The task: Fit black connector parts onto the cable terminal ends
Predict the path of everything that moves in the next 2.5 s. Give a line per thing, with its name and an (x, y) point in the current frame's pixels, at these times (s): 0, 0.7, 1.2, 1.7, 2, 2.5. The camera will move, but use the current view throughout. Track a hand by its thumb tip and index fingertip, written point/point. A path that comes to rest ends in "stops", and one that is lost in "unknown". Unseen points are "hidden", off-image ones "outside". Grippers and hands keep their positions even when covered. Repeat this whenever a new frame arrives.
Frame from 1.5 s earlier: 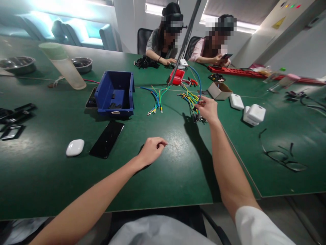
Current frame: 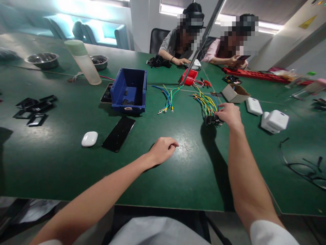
left hand: (172, 146)/(178, 149) (172, 147)/(179, 150) (160, 129)/(163, 124) (136, 103)/(135, 103) (136, 103)/(131, 103) (134, 103)/(135, 102)

